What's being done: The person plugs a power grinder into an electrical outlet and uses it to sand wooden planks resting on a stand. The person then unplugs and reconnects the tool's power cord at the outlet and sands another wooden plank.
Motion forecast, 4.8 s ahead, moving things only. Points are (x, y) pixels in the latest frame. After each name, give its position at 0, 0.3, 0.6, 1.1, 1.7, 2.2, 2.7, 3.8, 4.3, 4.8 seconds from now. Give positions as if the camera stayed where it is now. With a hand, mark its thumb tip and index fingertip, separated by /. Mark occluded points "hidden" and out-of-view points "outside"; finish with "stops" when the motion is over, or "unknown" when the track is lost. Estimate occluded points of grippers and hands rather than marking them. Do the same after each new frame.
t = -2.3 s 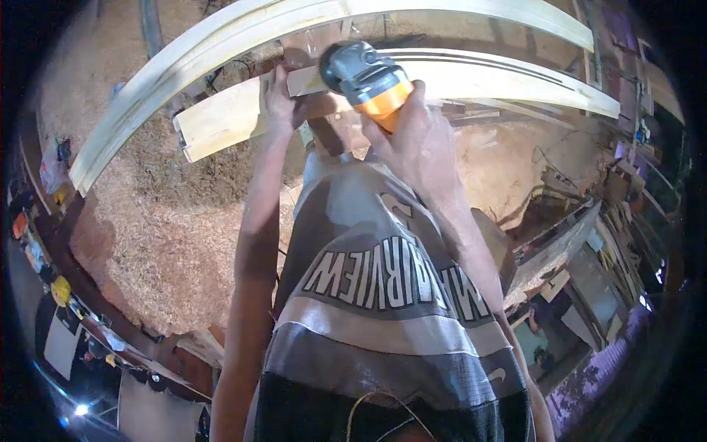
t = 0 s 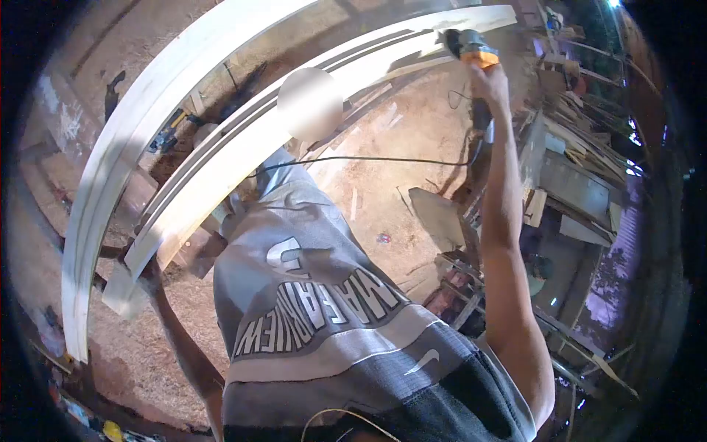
orange and grey angle grinder: (477, 57) (472, 86) (242, 215) (216, 229) (400, 109) (464, 75) (430, 133) (421, 152) (422, 148) (428, 146)
bundle of short pale wooden planks: (249, 124) (243, 133) (253, 121) (251, 124) (243, 126) (230, 126) (208, 144) (188, 172) (199, 214) (183, 190)
left hand: (157, 246)/(140, 237) (159, 241)/(138, 236) (162, 215)/(138, 215) (169, 208)/(146, 203) (150, 240)/(134, 235) (130, 306)/(111, 310) (182, 219)/(166, 197) (181, 233)/(158, 195) (180, 257)/(168, 218) (159, 250)/(151, 204)
right hand: (467, 64)/(478, 66) (456, 89)/(461, 84) (246, 235)/(256, 200) (224, 250)/(230, 215) (382, 129)/(411, 112) (446, 79)/(461, 82) (422, 126)/(421, 126) (410, 147)/(410, 145) (412, 144)/(410, 142) (420, 140)/(419, 136)

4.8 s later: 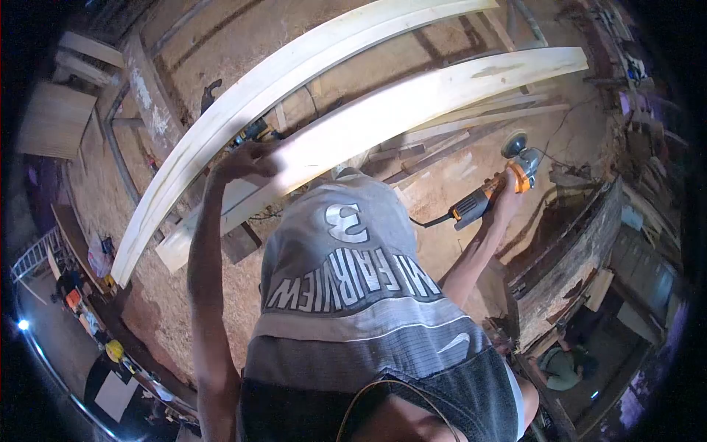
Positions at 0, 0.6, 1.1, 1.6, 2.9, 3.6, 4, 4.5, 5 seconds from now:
orange and grey angle grinder: (516, 177) (518, 171) (470, 125) (403, 131) (358, 139) (472, 100) (338, 142) (486, 95) (386, 118)
bundle of short pale wooden planks: (315, 146) (321, 140) (315, 149) (314, 160) (316, 152) (334, 145) (342, 127) (332, 139) (326, 140)
left hand: (274, 181)/(283, 145) (291, 170)/(281, 145) (283, 174)/(273, 143) (248, 190)/(234, 165) (245, 186)/(232, 163) (232, 211)/(215, 197) (232, 204)/(216, 194) (230, 209)/(216, 196) (229, 210)/(214, 200)
right hand: (510, 169)/(510, 168) (508, 163)/(510, 163) (460, 136)/(471, 128) (394, 147)/(422, 136) (359, 158)/(384, 136) (458, 109)/(475, 107) (351, 162)/(370, 140) (469, 106)/(491, 109) (387, 138)/(410, 117)

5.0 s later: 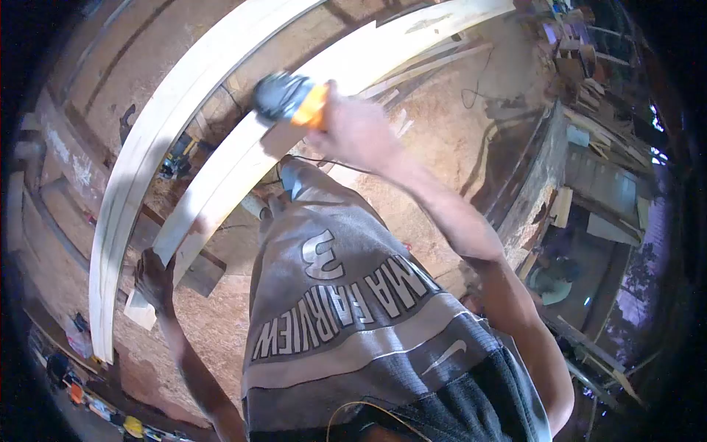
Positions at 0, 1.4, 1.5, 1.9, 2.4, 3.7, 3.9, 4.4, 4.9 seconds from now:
orange and grey angle grinder: (305, 105) (439, 60) (409, 62) (306, 101) (217, 176) (238, 161) (258, 147) (411, 54) (230, 174)
bundle of short pale wooden planks: (245, 144) (248, 154) (235, 168) (257, 138) (291, 101) (307, 85) (316, 80) (303, 100) (300, 95)
left hand: (170, 258)/(151, 253) (165, 279)/(135, 274) (159, 290)/(127, 292) (192, 222)/(157, 222) (221, 175)/(194, 169) (219, 164)/(203, 157) (226, 166)/(203, 160) (230, 174)/(202, 171) (201, 180)/(191, 171)
right hand: (312, 130)/(335, 96) (426, 75)/(435, 67) (395, 86)/(401, 68) (299, 123)/(322, 97) (226, 198)/(239, 157) (244, 182)/(260, 140) (261, 171)/(280, 130) (394, 72)/(419, 57) (254, 196)/(263, 147)

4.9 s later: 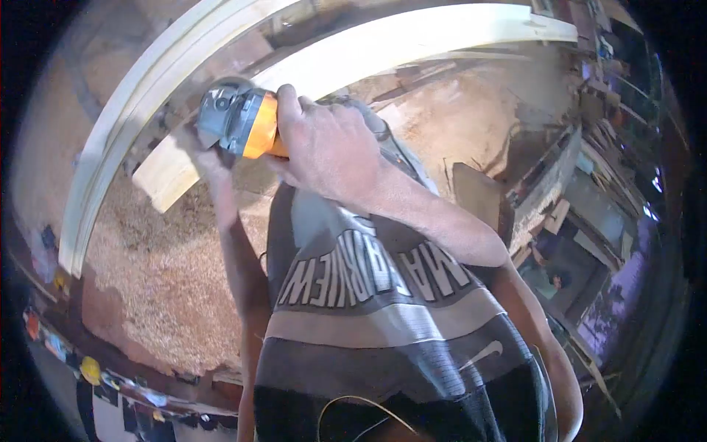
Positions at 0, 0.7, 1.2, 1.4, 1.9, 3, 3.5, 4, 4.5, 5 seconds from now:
orange and grey angle grinder: (258, 125) (520, 52) (231, 146) (330, 91) (510, 38) (504, 43) (282, 13) (288, 17) outside outside
bundle of short pale wooden planks: (342, 55) (341, 63) (352, 53) (359, 49) (340, 64) (344, 53) (340, 57) (338, 51) (369, 36) (306, 42)
left hand: (212, 123)/(200, 111) (230, 133)/(190, 125) (242, 121)/(195, 111) (240, 122)/(194, 115) (234, 130)/(195, 119) (228, 125)/(181, 120) (242, 116)/(204, 114) (243, 113)/(204, 109) (207, 136)/(187, 112) (153, 187)/(128, 174)
right hand: (282, 155)/(305, 102) (506, 60)/(518, 60) (267, 166)/(280, 115) (334, 123)/(360, 76) (494, 48)/(511, 50) (492, 55)/(508, 49) (293, 43)/(294, 29) (310, 40)/(317, 17) outside outside

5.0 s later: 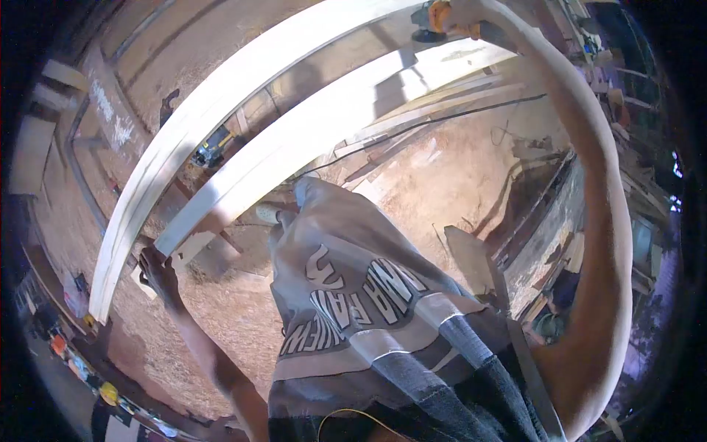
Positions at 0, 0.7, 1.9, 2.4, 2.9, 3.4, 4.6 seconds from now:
orange and grey angle grinder: (442, 17) (479, 182) (460, 266) (466, 239) (478, 277) outside (151, 407)
bundle of short pale wooden planks: (282, 138) (291, 124) (334, 119) hidden hidden hidden hidden
long pale wooden plank with knots: (320, 135) (320, 135) (320, 135) (320, 135) (320, 135) (216, 166) (219, 206)
left hand: (168, 261)/(147, 248) (241, 184)/(240, 154) (323, 134)/(314, 121) (330, 120)/(329, 115) (126, 344)/(121, 339) (86, 344)/(76, 331) (90, 355)/(94, 338)
right hand: (439, 23)/(443, 13) (475, 179)/(469, 176) (459, 263)/(455, 268) (466, 233)/(456, 236) (477, 279)/(464, 271) outside/(232, 432) (157, 418)/(154, 405)

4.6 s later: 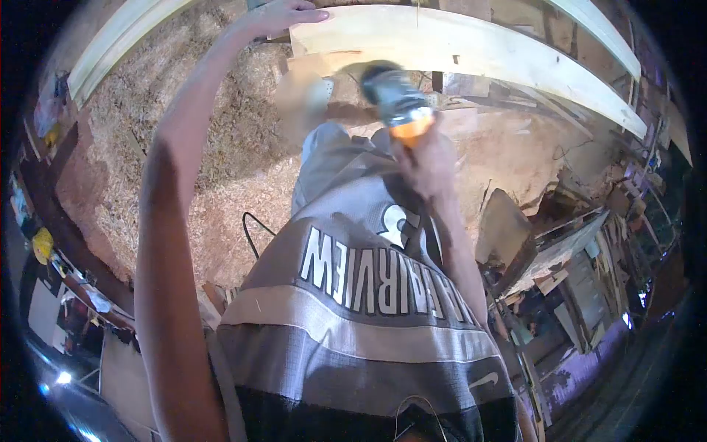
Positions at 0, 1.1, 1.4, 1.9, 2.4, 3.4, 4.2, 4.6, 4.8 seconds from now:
orange and grey angle grinder: (409, 122) (298, 124) (460, 122) (545, 122) (443, 101) (497, 110) (590, 128) (550, 92) (586, 89)
long pale wooden plank with knots: (458, 46) (464, 50) (474, 49) (462, 34) (454, 28) (474, 35) (528, 44) (550, 42) (560, 29)
left hand: (327, 18)/(311, 18) (293, 48)/(319, 16) (311, 17)/(304, 15) (248, 25)/(247, 27) (217, 28)/(212, 21) outside outside outside outside
right hand: (390, 141)/(423, 120) (314, 148)/(331, 115) (437, 131)/(468, 124) (523, 122)/(540, 126) (437, 121)/(466, 100) (501, 136)/(516, 114) (581, 131)/(590, 132) (549, 112)/(562, 102) (582, 101)/(593, 97)

